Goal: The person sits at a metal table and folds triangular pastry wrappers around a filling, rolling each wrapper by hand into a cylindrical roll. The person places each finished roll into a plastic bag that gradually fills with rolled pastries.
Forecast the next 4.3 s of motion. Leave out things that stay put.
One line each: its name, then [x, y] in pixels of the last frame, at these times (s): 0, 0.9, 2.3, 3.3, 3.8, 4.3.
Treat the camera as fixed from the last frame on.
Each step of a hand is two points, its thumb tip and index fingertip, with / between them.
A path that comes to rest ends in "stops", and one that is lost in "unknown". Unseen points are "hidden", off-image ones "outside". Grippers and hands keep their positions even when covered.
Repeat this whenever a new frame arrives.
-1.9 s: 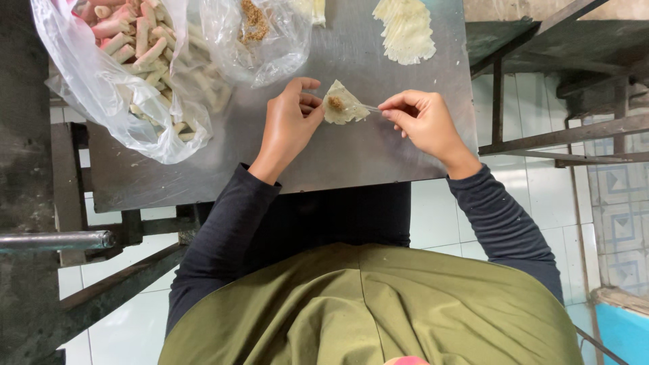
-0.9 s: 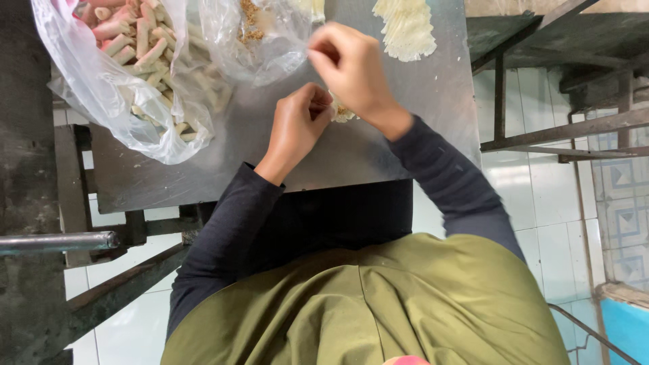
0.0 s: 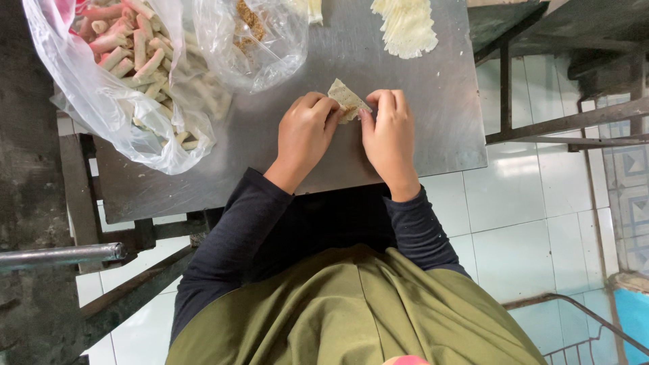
triangular pastry wrapper: [347, 102] [342, 96] [340, 89] [338, 95] [336, 84] hidden
left hand: [339, 111]/[334, 110] [339, 115]/[338, 108] [336, 95]/[329, 92] [330, 101]/[323, 95] [340, 82]/[329, 80] outside
right hand: [364, 110]/[372, 103] [354, 115]/[351, 100] [344, 93]/[351, 88] [344, 94]/[353, 85] [393, 27]/[402, 25] [396, 52]/[401, 42]

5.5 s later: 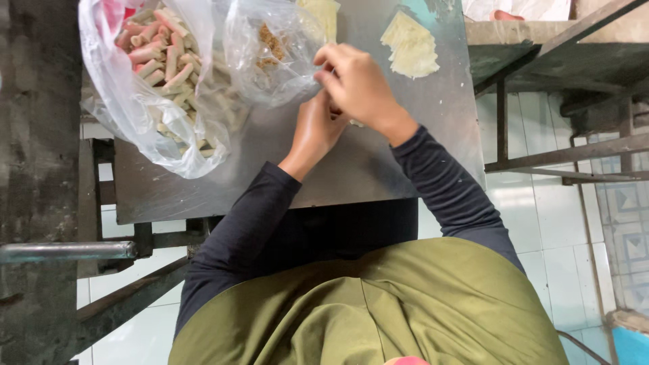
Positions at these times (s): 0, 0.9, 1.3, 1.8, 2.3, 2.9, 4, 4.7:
small metal spoon: [300, 64] [287, 52] [295, 61] [363, 103] [371, 119] [341, 71] [312, 64] [368, 119]
left hand: [348, 112]/[341, 103] [351, 114]/[344, 110] [352, 114]/[343, 95] [334, 118]/[329, 99] [333, 117]/[327, 99] [339, 114]/[333, 97] [336, 117]/[330, 103] [332, 116]/[326, 100]
right hand: [320, 70]/[324, 61] [294, 56]/[294, 49] [310, 65]/[306, 64] [398, 114]/[392, 111] [409, 130]/[399, 124] [380, 92]/[376, 87] [348, 70]/[341, 68] [408, 127]/[396, 121]

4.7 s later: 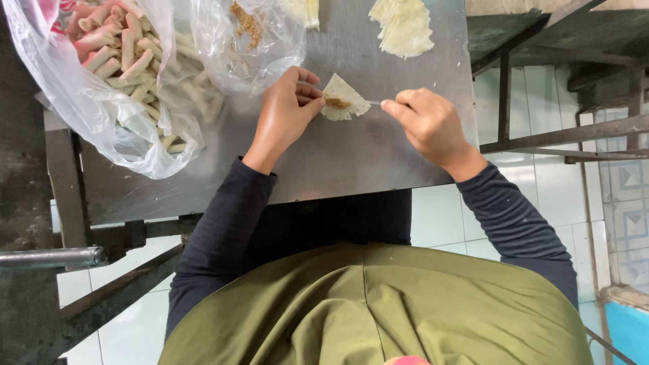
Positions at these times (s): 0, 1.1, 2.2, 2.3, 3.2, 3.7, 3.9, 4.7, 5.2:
triangular pastry wrapper: [342, 99] [349, 101] [342, 88] [340, 87] [340, 92] [340, 87] [340, 93] [336, 55] hidden
left hand: [321, 100]/[314, 82] [335, 104]/[335, 100] [340, 102]/[334, 99] [337, 94]/[334, 92] [334, 105]/[330, 100] [333, 94]/[331, 92] [334, 92]/[329, 90] [331, 62]/[320, 60] [60, 4]/outside
right hand: [402, 110]/[388, 104] [360, 63]/[364, 62] [349, 96]/[346, 91] [349, 94]/[350, 86] [346, 103]/[351, 95] [351, 93]/[351, 87] [348, 92]/[354, 90] [396, 55]/[403, 43] [397, 61]/[404, 44]

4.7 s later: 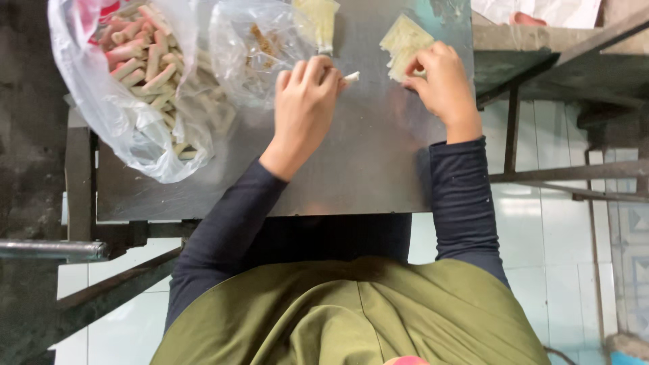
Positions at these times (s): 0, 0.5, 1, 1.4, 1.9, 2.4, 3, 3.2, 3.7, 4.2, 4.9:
triangular pastry wrapper: hidden hidden hidden hidden hidden [427, 54] [445, 40] [460, 41] [459, 42] [444, 69] [418, 114]
triangular pastry wrapper: hidden hidden hidden hidden hidden hidden hidden hidden [397, 75] [352, 135] [330, 131]
triangular pastry wrapper: hidden hidden hidden hidden hidden hidden hidden hidden hidden [368, 127] [357, 106]
left hand: [342, 85]/[332, 82] [98, 15]/[77, 3] [371, 89]/[383, 80] [373, 72]/[379, 63] [383, 67]/[382, 63] [386, 77]/[376, 66] [370, 84]/[362, 69] [378, 75]/[378, 47] [391, 57]/[390, 47] [354, 122]/[357, 120] [312, 143]/[306, 124]
right hand: [406, 82]/[413, 71] [406, 88]/[414, 72] [397, 77]/[401, 72] [392, 81]/[397, 74] [394, 81]/[398, 72] [440, 39]/[439, 34] [452, 32]/[453, 28] [466, 30]/[469, 28] [467, 30]/[468, 32] [394, 112]/[397, 86] [371, 91]/[378, 83]

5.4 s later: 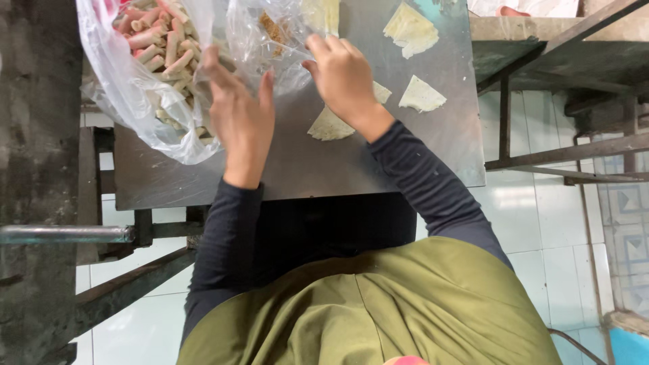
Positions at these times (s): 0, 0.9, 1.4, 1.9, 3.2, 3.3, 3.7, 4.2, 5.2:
small metal spoon: [292, 49] [294, 40] [339, 89] [352, 124] hidden hidden hidden hidden hidden
triangular pastry wrapper: [330, 125] [330, 125] [333, 124] [329, 123] [336, 124] [338, 123] [333, 118] [335, 116] [332, 110]
left hand: [266, 72]/[211, 51] [267, 59]/[221, 23] [313, 136]/[300, 132] [309, 128]/[304, 116] [322, 136]/[322, 122] [327, 132]/[326, 128] [325, 138]/[327, 132] [327, 125]/[324, 126] [327, 115]/[322, 115]
right hand: [306, 64]/[312, 50] [306, 44]/[306, 43] [378, 101]/[373, 98] [384, 132]/[377, 125] [357, 125]/[366, 117] [358, 134]/[366, 129] [343, 132]/[346, 118] [340, 138]/[337, 127] [338, 115]/[344, 109]

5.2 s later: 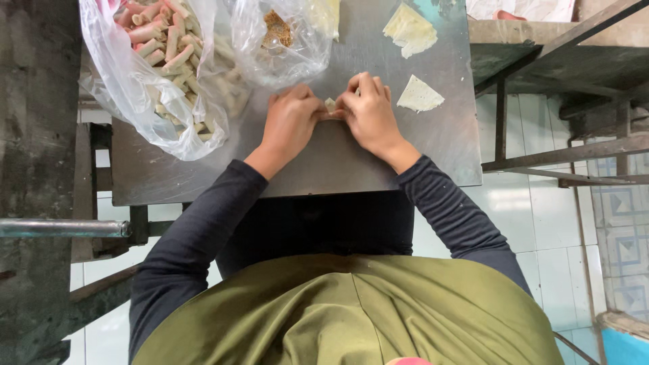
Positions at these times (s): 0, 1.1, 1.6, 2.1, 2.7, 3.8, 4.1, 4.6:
small metal spoon: hidden hidden hidden hidden [297, 55] [307, 65] [340, 103] [331, 121]
triangular pastry wrapper: [331, 109] [329, 126] [338, 114] hidden hidden hidden hidden hidden
triangular pastry wrapper: [364, 92] [364, 92] [364, 92] [357, 89] [328, 115] [342, 106] [322, 116] [307, 120]
left hand: [326, 114]/[321, 114] [319, 122]/[314, 115] [333, 124]/[326, 107] [162, 8]/[150, 9] [288, 96]/[269, 94] [320, 113]/[319, 93] [305, 123]/[296, 111] [287, 119]/[282, 113]
right hand: [337, 115]/[343, 108] [334, 117]/[340, 112] [367, 89]/[369, 87] [355, 103]/[360, 98] [309, 65]/[315, 56] [331, 68]/[329, 64] [374, 115]/[369, 112] [360, 123]/[354, 119]

